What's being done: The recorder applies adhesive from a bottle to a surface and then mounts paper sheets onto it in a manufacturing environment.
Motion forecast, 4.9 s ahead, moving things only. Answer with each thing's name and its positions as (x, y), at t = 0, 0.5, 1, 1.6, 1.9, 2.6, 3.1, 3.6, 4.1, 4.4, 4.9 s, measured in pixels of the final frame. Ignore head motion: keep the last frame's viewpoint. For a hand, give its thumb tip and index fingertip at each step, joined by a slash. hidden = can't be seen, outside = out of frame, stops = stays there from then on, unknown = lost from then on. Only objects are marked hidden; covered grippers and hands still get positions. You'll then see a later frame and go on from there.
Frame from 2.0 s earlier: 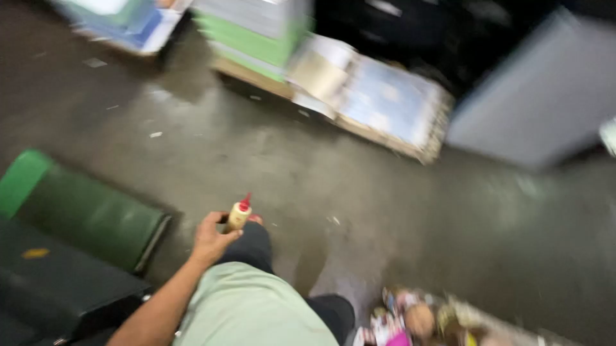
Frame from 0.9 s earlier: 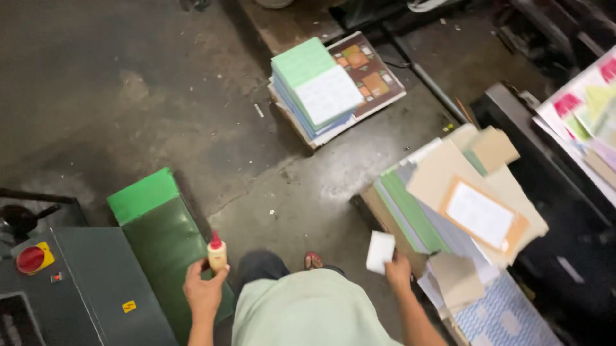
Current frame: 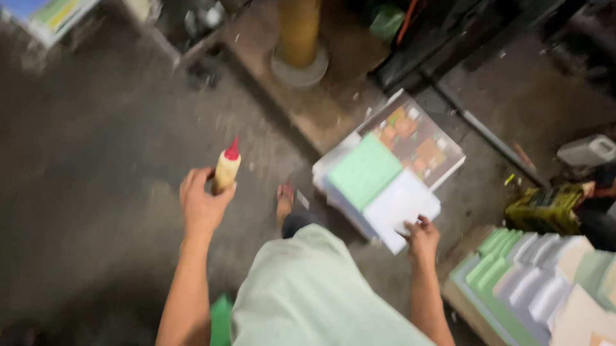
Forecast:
glue bottle with red nozzle: (227, 168) (230, 11) outside outside outside outside outside outside outside outside hidden
small white spreader card: (397, 227) (374, 65) outside outside outside outside outside outside outside outside outside
left hand: (233, 188)/(214, 173) (233, 28)/(219, 7) outside outside outside outside outside outside outside outside outside
right hand: (407, 229)/(413, 219) (381, 72)/(382, 68) outside outside outside outside outside outside outside outside outside

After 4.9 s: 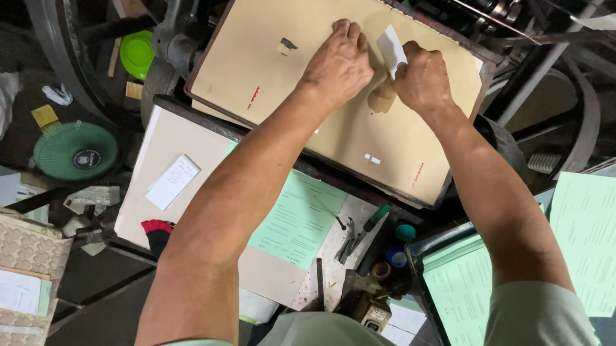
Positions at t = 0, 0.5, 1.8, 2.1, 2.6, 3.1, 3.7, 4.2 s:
glue bottle with red nozzle: hidden hidden (234, 154) (236, 154) (239, 155) (240, 159) (254, 155) (272, 155)
small white spreader card: (393, 50) (375, 48) (327, 38) (323, 38) (329, 46) (319, 58) (338, 110) (389, 70)
left hand: (351, 70)/(343, 60) (329, 62)/(322, 53) (233, 175)/(209, 150) (235, 176)/(213, 151) (237, 177)/(216, 154) (238, 182)/(215, 157) (250, 178)/(230, 152) (267, 175)/(248, 148)
right hand: (405, 67)/(405, 56) (386, 67)/(385, 54) (347, 61)/(342, 47) (345, 61)/(334, 47) (351, 61)/(344, 47) (343, 67)/(334, 54) (362, 110)/(351, 100) (411, 91)/(400, 78)

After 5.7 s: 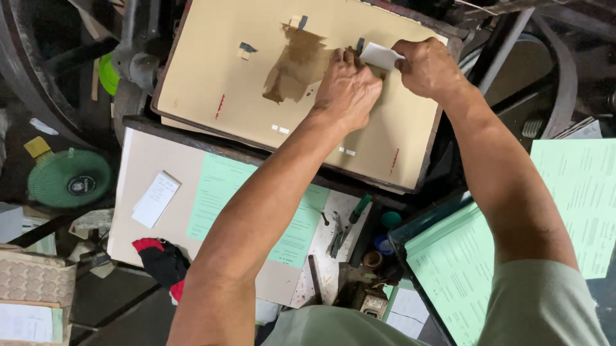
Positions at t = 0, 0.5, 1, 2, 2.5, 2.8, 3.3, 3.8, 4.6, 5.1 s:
glue bottle with red nozzle: hidden (310, 127) (281, 161) (272, 142) (265, 127) (260, 119) (252, 104) (227, 150) (211, 177) (211, 183)
small white spreader card: (381, 56) (363, 88) (360, 68) (366, 93) (354, 47) (353, 46) (324, 41) (311, 76) (342, 50) (308, 72)
left hand: (353, 99)/(356, 86) (294, 148)/(286, 130) (270, 182)/(260, 164) (267, 162)/(255, 147) (300, 91)/(303, 77) (305, 81)/(305, 62) (243, 130)/(230, 113) (223, 172)/(203, 147) (217, 197)/(193, 171) (214, 202)/(190, 178)
right hand: (400, 64)/(393, 51) (385, 95)/(377, 90) (378, 94)/(372, 74) (391, 99)/(382, 97) (368, 57)/(366, 49) (368, 57)/(366, 47) (344, 52)/(339, 41) (334, 78)/(328, 68) (366, 68)/(358, 57) (328, 82)/(329, 76)

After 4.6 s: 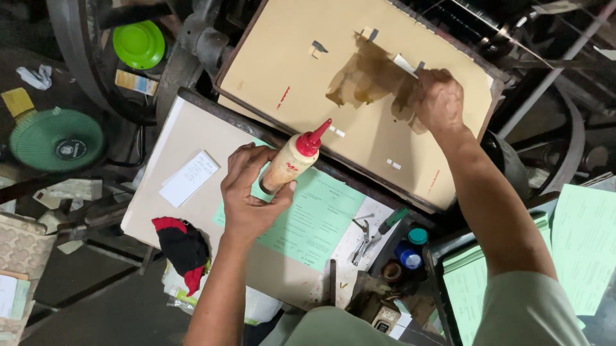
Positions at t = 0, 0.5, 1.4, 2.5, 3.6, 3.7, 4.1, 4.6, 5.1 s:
glue bottle with red nozzle: (291, 162) (289, 168) (271, 174) (279, 174) (270, 178) (270, 179) (271, 181) (264, 182) (254, 181)
small white spreader card: (406, 66) (370, 80) (328, 71) (343, 73) (345, 32) (351, 19) (353, 58) (382, 82) (405, 93)
left hand: (290, 184)/(276, 154) (286, 188)/(272, 160) (270, 196)/(255, 169) (279, 195)/(263, 168) (270, 198)/(253, 170) (269, 199)/(252, 171) (270, 201)/(251, 173) (266, 203)/(249, 175) (260, 202)/(239, 173)
right hand: (425, 88)/(420, 76) (388, 93)/(389, 88) (354, 63)/(332, 61) (369, 73)/(363, 67) (367, 50)/(360, 41) (364, 39)/(359, 29) (352, 65)/(365, 40) (387, 82)/(401, 50) (423, 107)/(417, 94)

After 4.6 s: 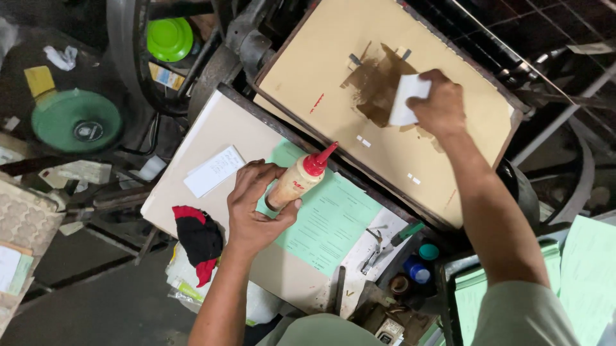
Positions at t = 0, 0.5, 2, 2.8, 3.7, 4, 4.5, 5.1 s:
glue bottle with red nozzle: (296, 181) (288, 179) (276, 190) (268, 193) (272, 190) (273, 191) (270, 197) (259, 207)
small white spreader card: (408, 100) (429, 112) (391, 66) (385, 94) (369, 67) (385, 110) (354, 113) (362, 76)
left hand: (294, 202)/(283, 173) (291, 199)/(276, 169) (276, 207)/(259, 176) (270, 214)/(253, 183) (273, 211)/(257, 180) (273, 212)/(257, 182) (272, 219)/(256, 188) (262, 227)/(244, 196)
right hand: (413, 100)/(430, 72) (446, 127)/(441, 114) (408, 84)/(403, 70) (405, 92)/(389, 87) (388, 66)/(377, 66) (410, 98)/(399, 98) (375, 122)/(368, 109) (370, 96)/(365, 81)

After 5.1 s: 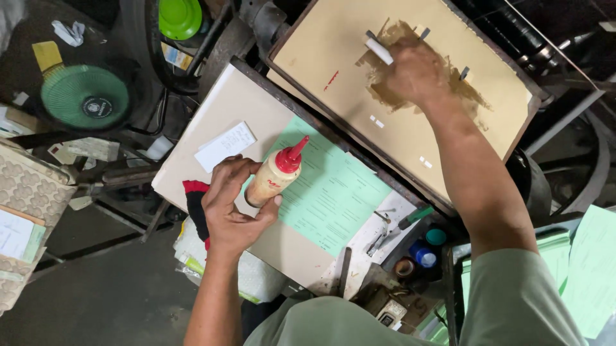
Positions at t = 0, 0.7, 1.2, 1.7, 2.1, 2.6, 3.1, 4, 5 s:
glue bottle with red nozzle: (273, 177) (279, 172) (283, 169) (281, 167) (283, 167) (287, 166) (290, 168) (221, 224) (214, 237)
small white spreader card: (379, 51) (418, 87) (427, 46) (427, 111) (440, 110) (452, 82) (470, 90) (444, 93) (429, 75)
left hand: (275, 197)/(259, 165) (283, 191)/(265, 160) (287, 190)/(270, 156) (283, 187)/(268, 156) (289, 186)/(272, 154) (292, 185)/(276, 152) (295, 187)/(279, 155) (235, 242)/(209, 218) (227, 254)/(200, 234)
right hand: (386, 72)/(381, 57) (440, 92)/(435, 74) (448, 45)/(439, 35) (459, 102)/(436, 97) (472, 115)/(452, 103) (466, 109)/(468, 83) (495, 110)/(480, 97) (454, 118)/(450, 104) (439, 94)/(441, 86)

